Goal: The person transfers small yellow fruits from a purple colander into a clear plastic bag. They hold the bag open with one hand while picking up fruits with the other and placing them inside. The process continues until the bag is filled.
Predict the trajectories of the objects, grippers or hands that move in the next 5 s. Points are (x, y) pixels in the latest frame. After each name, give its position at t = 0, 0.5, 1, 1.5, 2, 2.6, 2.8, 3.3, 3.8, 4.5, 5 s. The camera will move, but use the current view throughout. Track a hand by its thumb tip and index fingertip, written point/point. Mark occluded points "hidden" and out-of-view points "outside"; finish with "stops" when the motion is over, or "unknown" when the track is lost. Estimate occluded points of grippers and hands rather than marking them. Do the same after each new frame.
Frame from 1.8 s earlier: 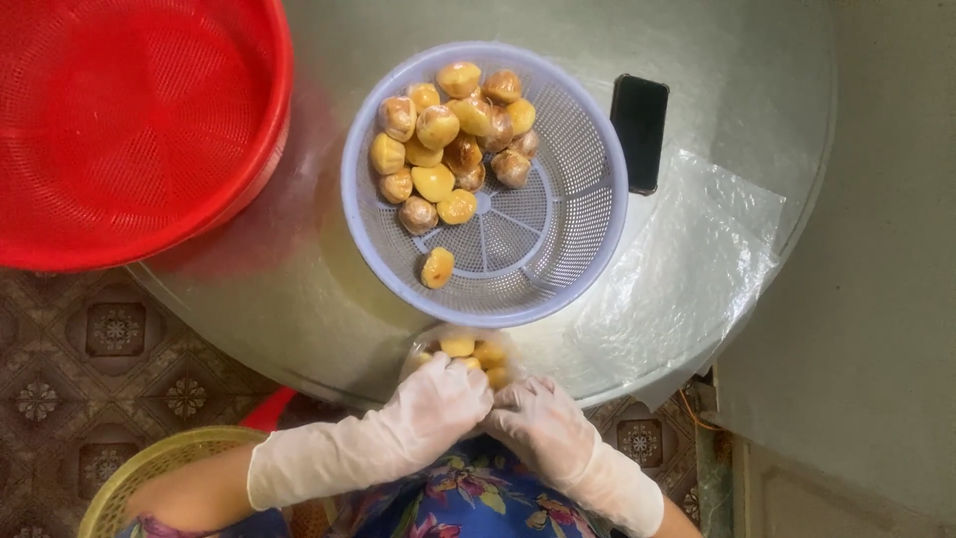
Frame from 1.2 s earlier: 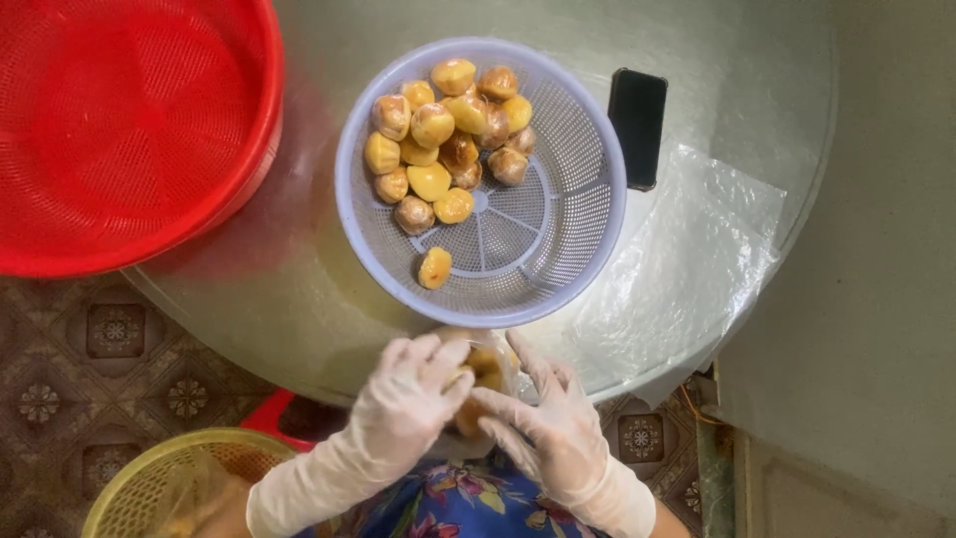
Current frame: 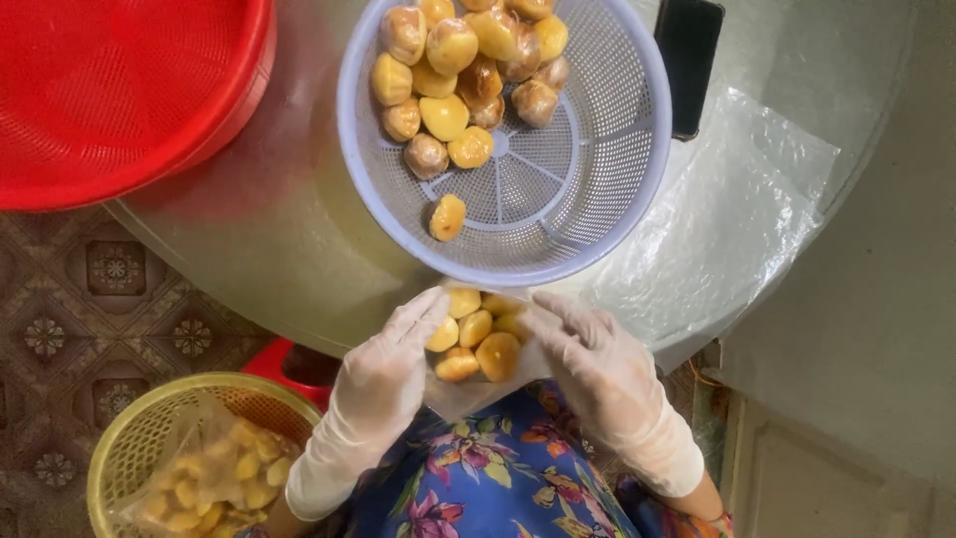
small yellow fruit with an orange spot: (447, 217) (447, 217) (447, 217) (447, 223) (456, 227) (452, 341) (454, 329) hidden hidden hidden hidden
right hand: (555, 357)/(525, 317) (565, 370)/(512, 377) (551, 374)/(532, 359) (476, 241)/(446, 223) (459, 235)/(447, 222) (466, 368)/(448, 313) (449, 346)/(448, 312) (446, 349)/(428, 308) (443, 343)/(431, 295) (523, 209)/(511, 182) (522, 63)/outside

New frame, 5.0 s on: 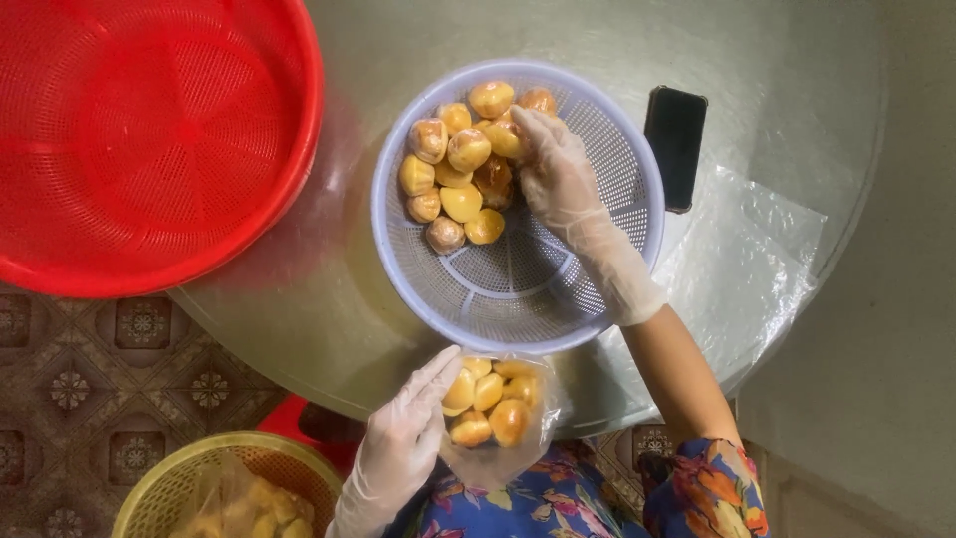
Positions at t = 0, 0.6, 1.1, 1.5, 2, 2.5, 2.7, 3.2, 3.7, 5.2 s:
clear plastic bag of fruits: (499, 412) (495, 409) (484, 409) (478, 413) (478, 417) (485, 416) (483, 418) (480, 415) (481, 411) (486, 408)
smooth oval yellow fruit: (506, 139) (508, 161) (496, 397) (480, 377) (477, 376) (485, 367) stops
round yellow-brown fruit: (468, 148) (468, 148) (468, 148) (468, 148) (468, 148) (468, 148) (468, 148) (538, 297) (534, 293) (529, 398)
left hand: (434, 401)/(458, 358) (433, 401)/(457, 354) (445, 398)/(458, 351) (431, 409)/(456, 366) (427, 416)/(454, 372) (432, 415)/(450, 368) (430, 388)/(447, 353) (536, 298)/(570, 305) (536, 298)/(564, 299) (520, 403)/(510, 397)
right hand: (528, 155)/(510, 105) (504, 176)/(507, 142) (498, 400)/(475, 373) (484, 359)/(480, 382) (492, 381)/(486, 359) (567, 406)/(521, 385) (573, 428)/(515, 410) (563, 439)/(535, 436) stops

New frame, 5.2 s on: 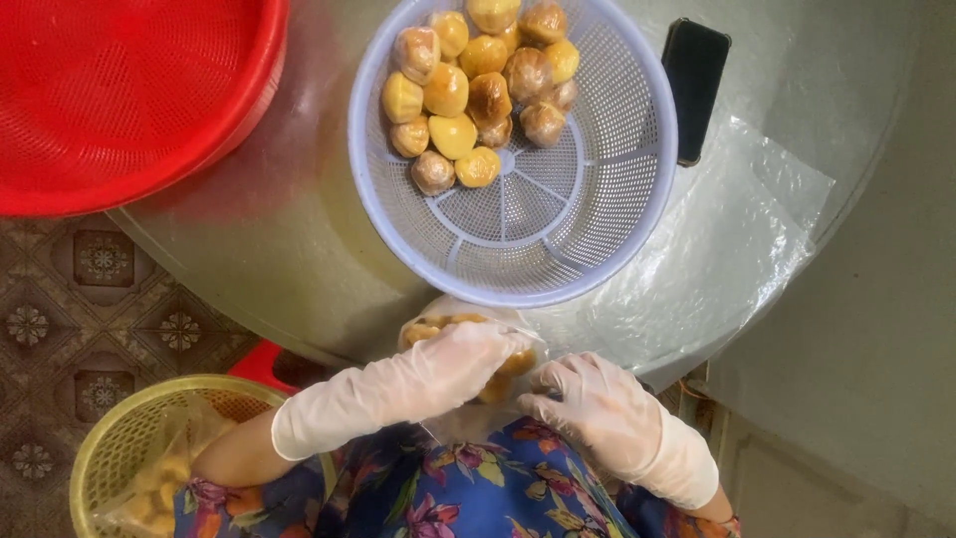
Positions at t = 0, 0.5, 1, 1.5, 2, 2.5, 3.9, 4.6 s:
round yellow-brown fruit: (515, 359) (515, 353) (515, 349) (507, 341) stops
pinkish yellow fruit: (417, 54) (417, 54) (417, 54) (417, 54) (427, 56) hidden (462, 377) (469, 363)
left hand: (505, 363)/(495, 357) (501, 359)/(516, 341) (489, 359)/(511, 331) (488, 310)/(504, 306) (411, 67)/(436, 31) (423, 70)/(430, 41) (455, 374)/(485, 355) (457, 371)/(462, 353)
right hand: (549, 404)/(519, 400) (553, 399)/(516, 396) (551, 402)/(518, 401) (563, 405)/(521, 398) (557, 409)/(516, 397) (542, 420)/(500, 395) (531, 431)/(499, 419) (529, 429)/(498, 415)

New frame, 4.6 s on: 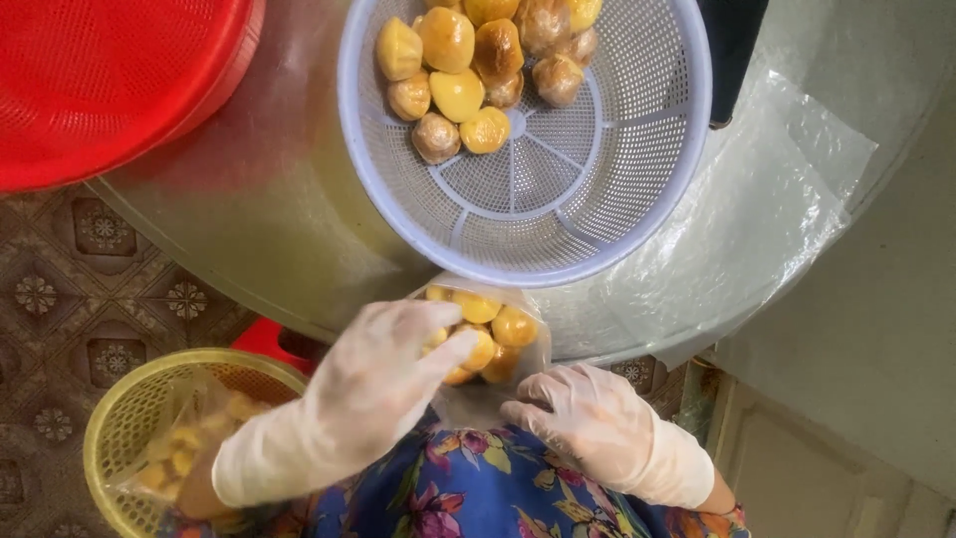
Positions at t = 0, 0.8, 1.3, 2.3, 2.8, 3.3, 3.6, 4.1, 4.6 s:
clear plastic bag of fruits: (484, 350) (473, 344) (479, 348) (474, 342) (471, 339) (472, 339) (465, 340) (474, 347) (479, 341)
brownish golden fruit: (556, 79) (556, 79) (556, 79) (518, 188) (440, 377) stops
left hand: (461, 359)/(467, 340) (419, 379)/(433, 349) (424, 380)/(434, 350) (422, 377)/(420, 352) (407, 386)/(398, 361) (408, 386)/(400, 364) (407, 384)/(406, 361) (420, 397)/(452, 374) (492, 366)/(504, 355)
right hand: (538, 416)/(505, 402) (490, 421)/(477, 355) (585, 192)/(569, 169) (506, 207)/(509, 180) (426, 426)/(418, 355) (429, 402)/(428, 355) (433, 391)/(447, 352) (543, 423)/(507, 410) (547, 400)/(516, 392)

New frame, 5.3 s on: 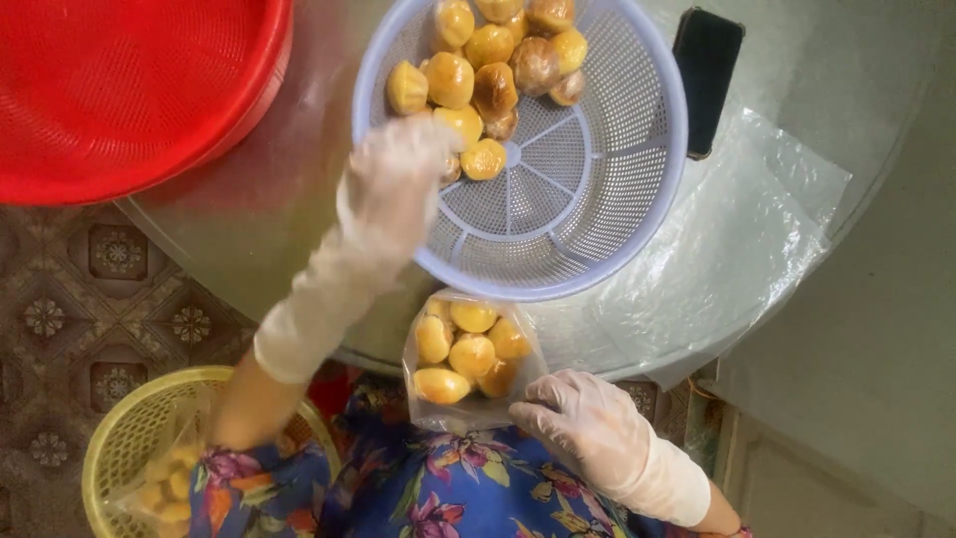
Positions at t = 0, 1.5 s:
ridged yellow fruit: (406, 87) (500, 390)
left hand: (449, 148)/(442, 148) (497, 403)/(511, 380)

